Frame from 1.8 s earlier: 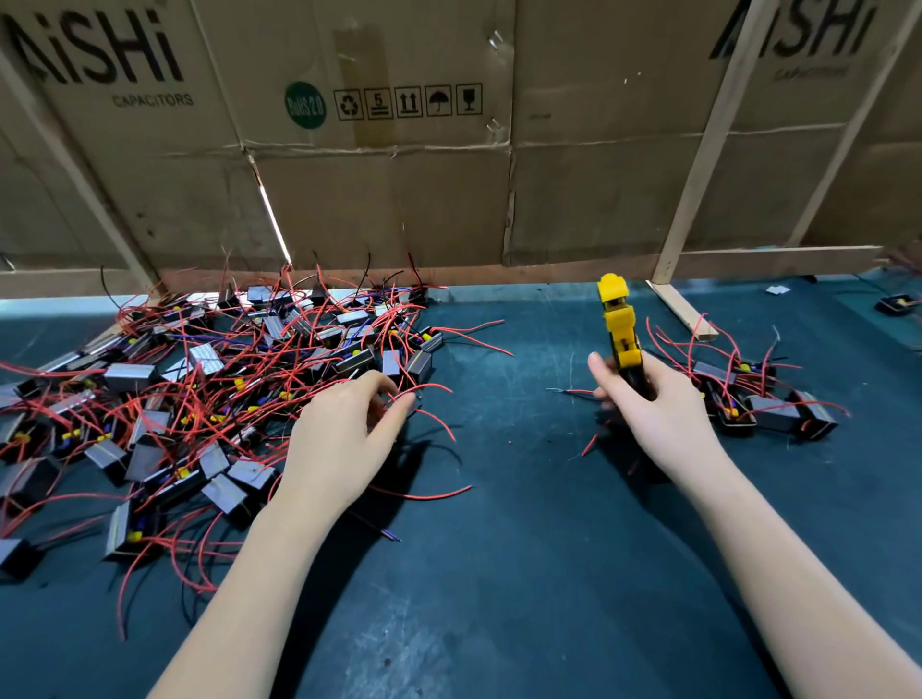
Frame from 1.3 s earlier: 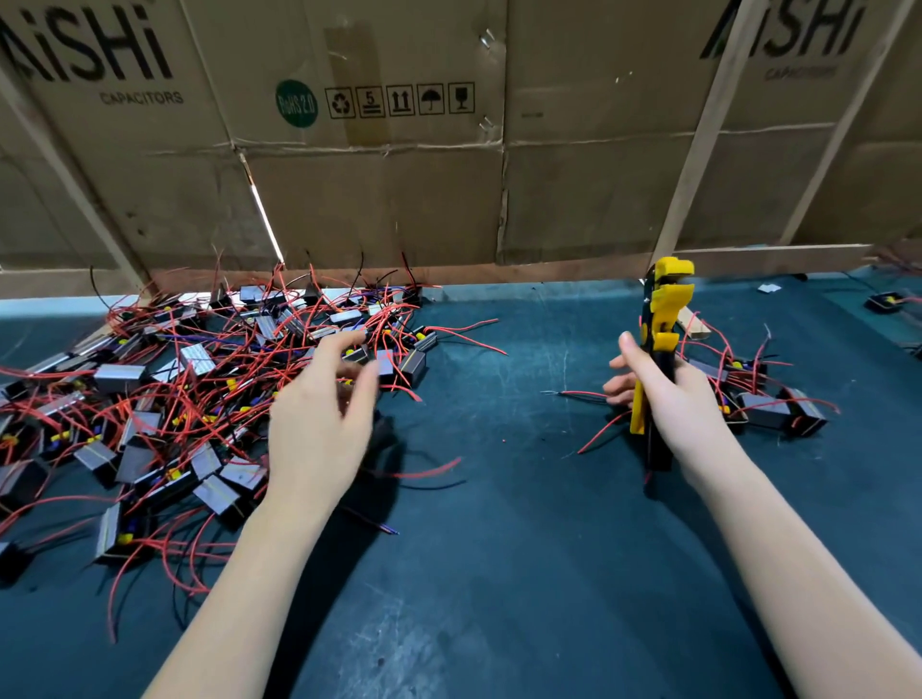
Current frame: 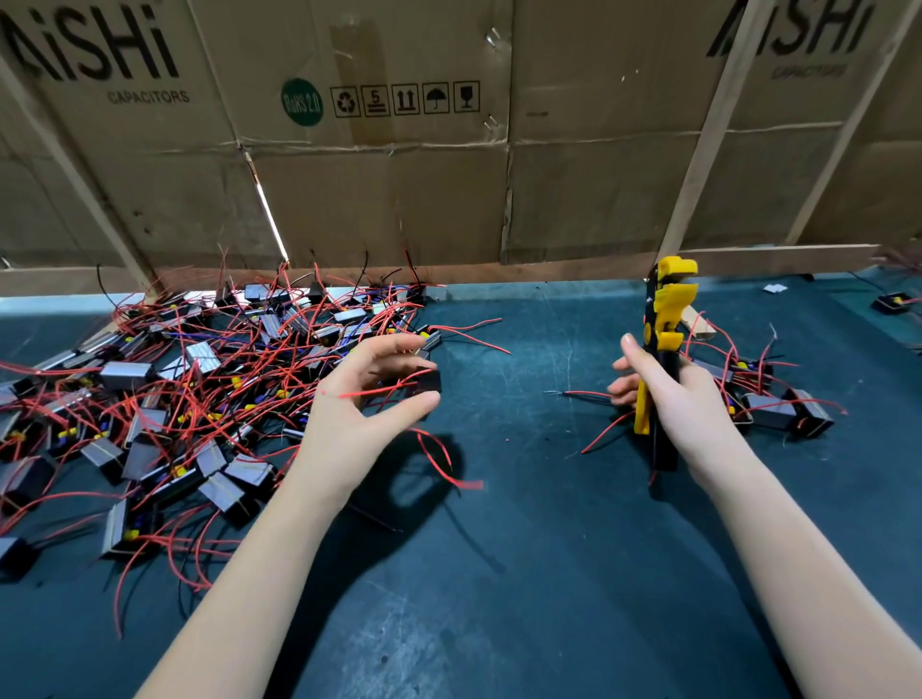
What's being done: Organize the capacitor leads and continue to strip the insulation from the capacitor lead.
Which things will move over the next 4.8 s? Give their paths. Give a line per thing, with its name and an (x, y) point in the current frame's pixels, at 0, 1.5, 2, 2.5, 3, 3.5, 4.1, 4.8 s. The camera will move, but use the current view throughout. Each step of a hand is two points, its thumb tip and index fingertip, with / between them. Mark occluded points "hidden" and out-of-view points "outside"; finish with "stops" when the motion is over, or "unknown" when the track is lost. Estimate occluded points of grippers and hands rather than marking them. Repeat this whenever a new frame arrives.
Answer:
yellow and black wire stripper: (666, 339) (659, 339) (658, 340) (654, 339) (646, 341) (624, 353) (637, 347) (573, 389)
black box capacitor with red leads: (419, 382) (499, 484) (500, 495) (492, 494) (506, 503) (487, 489) (484, 499) (455, 489)
left hand: (428, 398)/(423, 351) (480, 503)/(478, 482) (359, 377)/(333, 341) (530, 489)/(522, 483) (501, 485)/(543, 491) (502, 465)/(508, 465) (499, 465)/(506, 470) (494, 444)/(479, 470)
right hand: (623, 335)/(613, 367) (618, 337)/(609, 366) (617, 338)/(610, 366) (615, 340)/(608, 366) (608, 341)/(606, 376) (588, 359)/(571, 389) (603, 348)/(590, 389) (585, 417)/(631, 394)

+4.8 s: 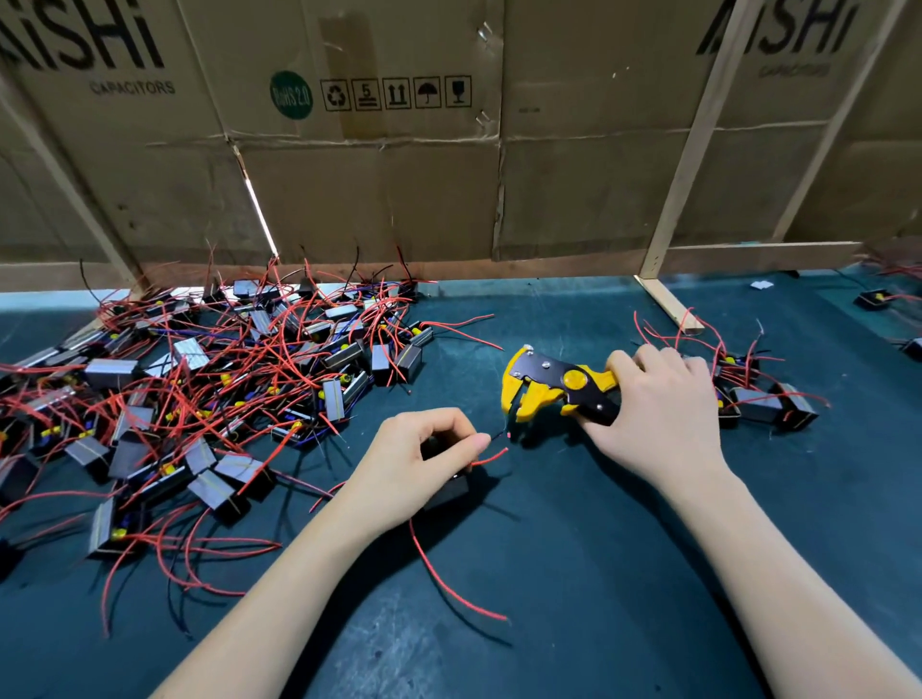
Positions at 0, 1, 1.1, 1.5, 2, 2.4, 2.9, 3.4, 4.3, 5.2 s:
yellow and black wire stripper: (565, 385) (549, 389) (562, 380) (579, 371) (554, 382) (540, 392) (535, 396) (569, 367) (565, 414) (598, 344)
black box capacitor with red leads: (448, 484) (441, 486) (441, 491) (440, 494) (430, 487) (429, 484) (426, 485) (441, 482) hidden (721, 433)
black box capacitor with red leads: (333, 401) (333, 401) (333, 401) (333, 401) (333, 401) (333, 401) (333, 401) (333, 401) (371, 389) (446, 448)
left hand: (487, 439)/(472, 465) (481, 432)/(461, 463) (482, 429)/(463, 464) (470, 506)/(478, 475) (471, 431)/(472, 443) (472, 432)/(473, 444) (466, 435)/(470, 444) (472, 430)/(474, 436) (379, 414)/(382, 361) (410, 445)/(454, 440)
right hand: (577, 412)/(622, 389) (561, 419)/(603, 403) (569, 405)/(614, 388) (577, 395)/(622, 385) (560, 409)/(599, 392) (549, 413)/(588, 394) (554, 423)/(592, 415) (567, 393)/(611, 378) (568, 441)/(598, 419) (563, 360)/(548, 388)

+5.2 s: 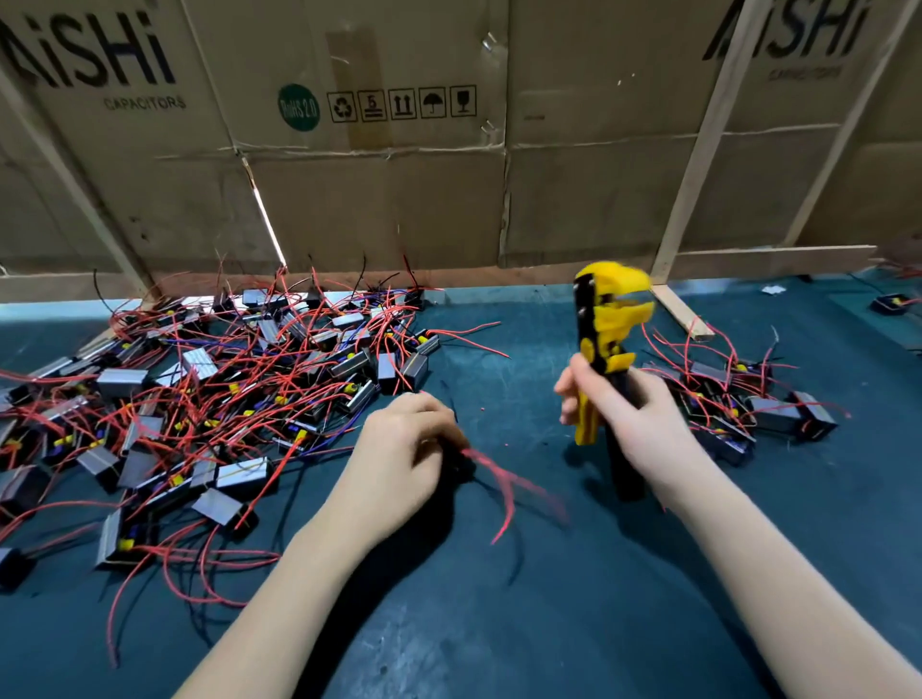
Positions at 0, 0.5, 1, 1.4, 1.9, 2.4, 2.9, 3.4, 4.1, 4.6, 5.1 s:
yellow and black wire stripper: (605, 353) (543, 392) (577, 378) (556, 390) (550, 392) (557, 390) (562, 386) (557, 387) stops
black box capacitor with red leads: (452, 458) (443, 456) (466, 477) (469, 485) (472, 494) (476, 496) (473, 498) (474, 494) stops
left hand: (415, 455)/(460, 451) (451, 432)/(445, 429) (474, 434)/(477, 449) (482, 432)/(482, 463) (479, 436)/(479, 471) (473, 441)/(469, 471) (475, 442)/(472, 469) (476, 439)/(474, 469) (483, 433)/(473, 465) (492, 440)/(479, 463) (489, 440)/(476, 463)
right hand: (569, 370)/(555, 398) (523, 432)/(559, 440) (570, 407)/(622, 403) (553, 419)/(611, 406) (550, 420)/(608, 410) (557, 412)/(615, 409) (566, 412)/(625, 400) (566, 415)/(622, 401) (569, 412)/(620, 402) (572, 415)/(620, 398) (559, 421)/(613, 425)

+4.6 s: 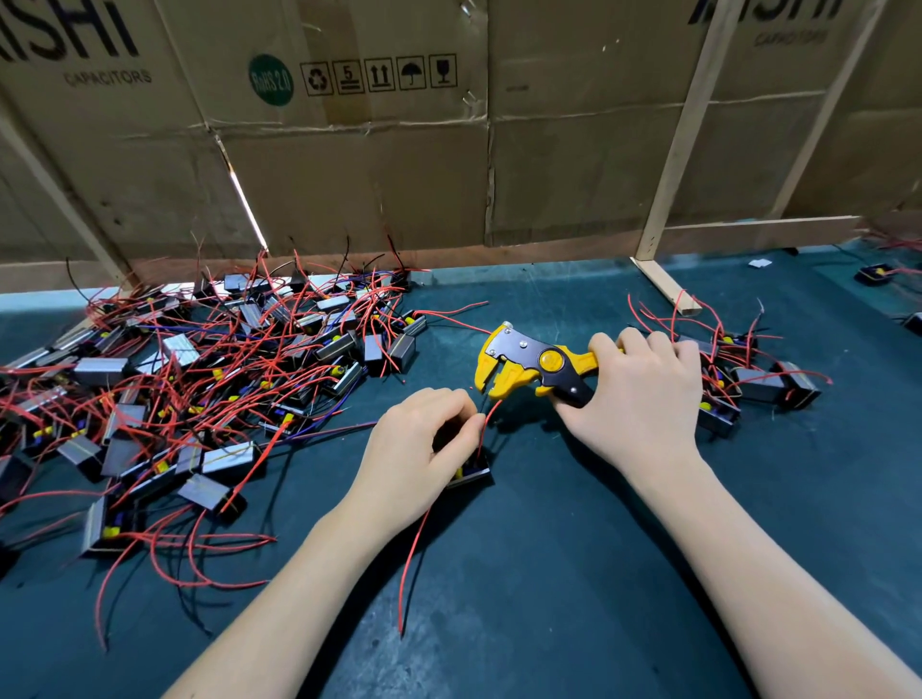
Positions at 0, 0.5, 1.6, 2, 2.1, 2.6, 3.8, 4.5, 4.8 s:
yellow and black wire stripper: (542, 366) (543, 369) (557, 377) (548, 377) (548, 378) (555, 354) (617, 309) (584, 343) (597, 327)
black box capacitor with red leads: (347, 379) (347, 379) (347, 379) (347, 379) (347, 379) (347, 379) (440, 392) (452, 442) (449, 461)
left hand: (479, 417)/(467, 440) (476, 417)/(464, 440) (487, 429)/(479, 442) (480, 423)/(469, 437) (479, 424)/(468, 438) (475, 421)/(473, 424) (422, 416)/(441, 382) (462, 427)/(475, 422) (464, 412)/(469, 414)
right hand: (560, 390)/(607, 372) (547, 397)/(600, 399) (559, 399)/(608, 381) (548, 402)/(599, 392) (546, 402)/(598, 394) (557, 385)/(607, 371) (585, 334)/(616, 354) (554, 373)/(530, 380) (563, 349)/(595, 388)

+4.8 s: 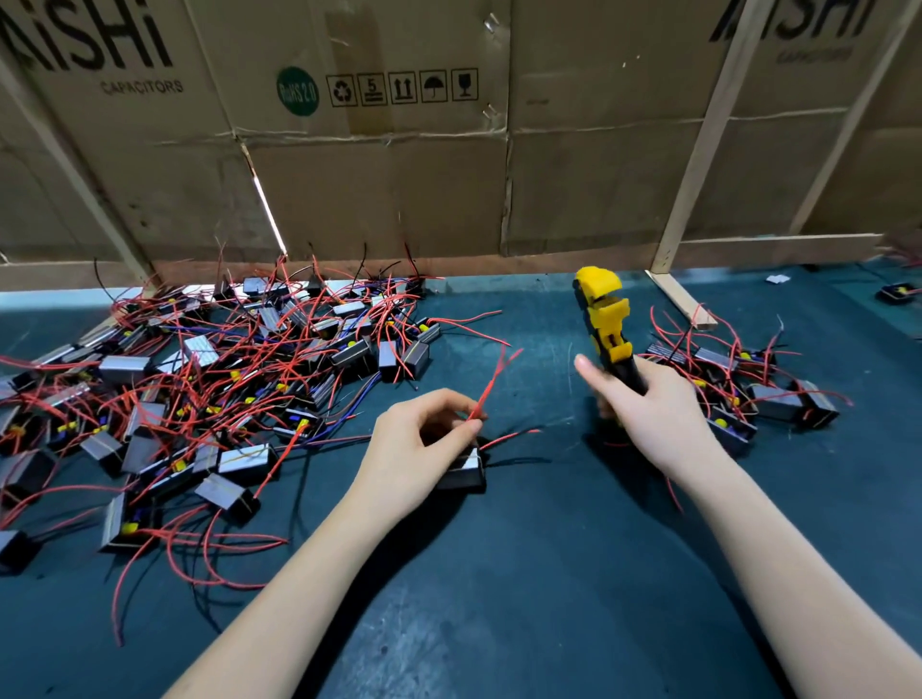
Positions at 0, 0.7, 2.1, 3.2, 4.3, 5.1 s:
yellow and black wire stripper: (612, 340) (599, 359) (546, 388) (546, 390) (544, 390) (540, 396)
black box capacitor with red leads: (461, 470) (444, 464) (445, 496) (442, 497) (448, 496) (447, 504)
left hand: (476, 421)/(482, 423) (483, 430)/(477, 417) (474, 418)/(473, 428) (474, 421)/(472, 429) (472, 415)/(471, 425) (480, 425)/(472, 441)
right hand: (578, 362)/(609, 401) (590, 378)/(636, 386) (550, 416)/(601, 395) (548, 416)/(596, 402) (552, 415)/(598, 392) (548, 417)/(597, 409)

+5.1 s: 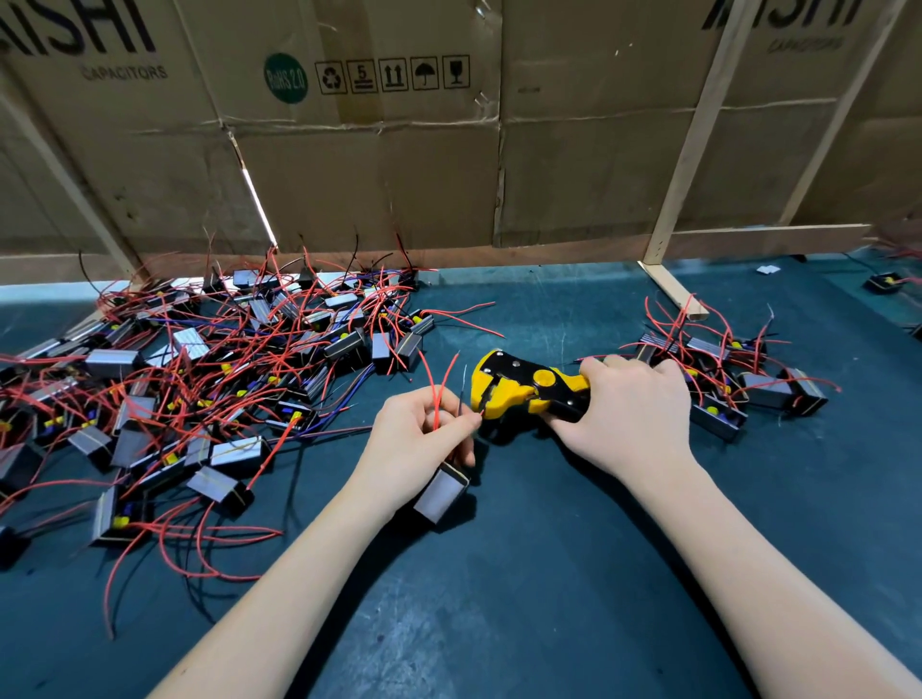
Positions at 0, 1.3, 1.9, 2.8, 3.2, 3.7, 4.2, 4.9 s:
yellow and black wire stripper: (534, 386) (536, 380) (543, 372) (565, 360) (563, 361) (566, 358) (560, 361) (570, 358)
black box capacitor with red leads: (442, 493) (440, 499) (445, 487) (473, 483) (478, 484) (440, 476) (438, 486) (430, 490)
left hand: (474, 414)/(466, 431) (487, 414)/(499, 441) (480, 404)/(497, 432) (477, 418)/(484, 408) (474, 428)/(493, 435) (473, 411)/(472, 447) (473, 417)/(488, 435) (471, 410)/(483, 426)
right hand: (542, 407)/(591, 399) (546, 405)/(587, 384) (552, 398)/(601, 394) (562, 382)/(608, 375) (561, 383)/(608, 378) (564, 380)/(612, 375) (560, 385)/(609, 374) (568, 381)/(619, 381)

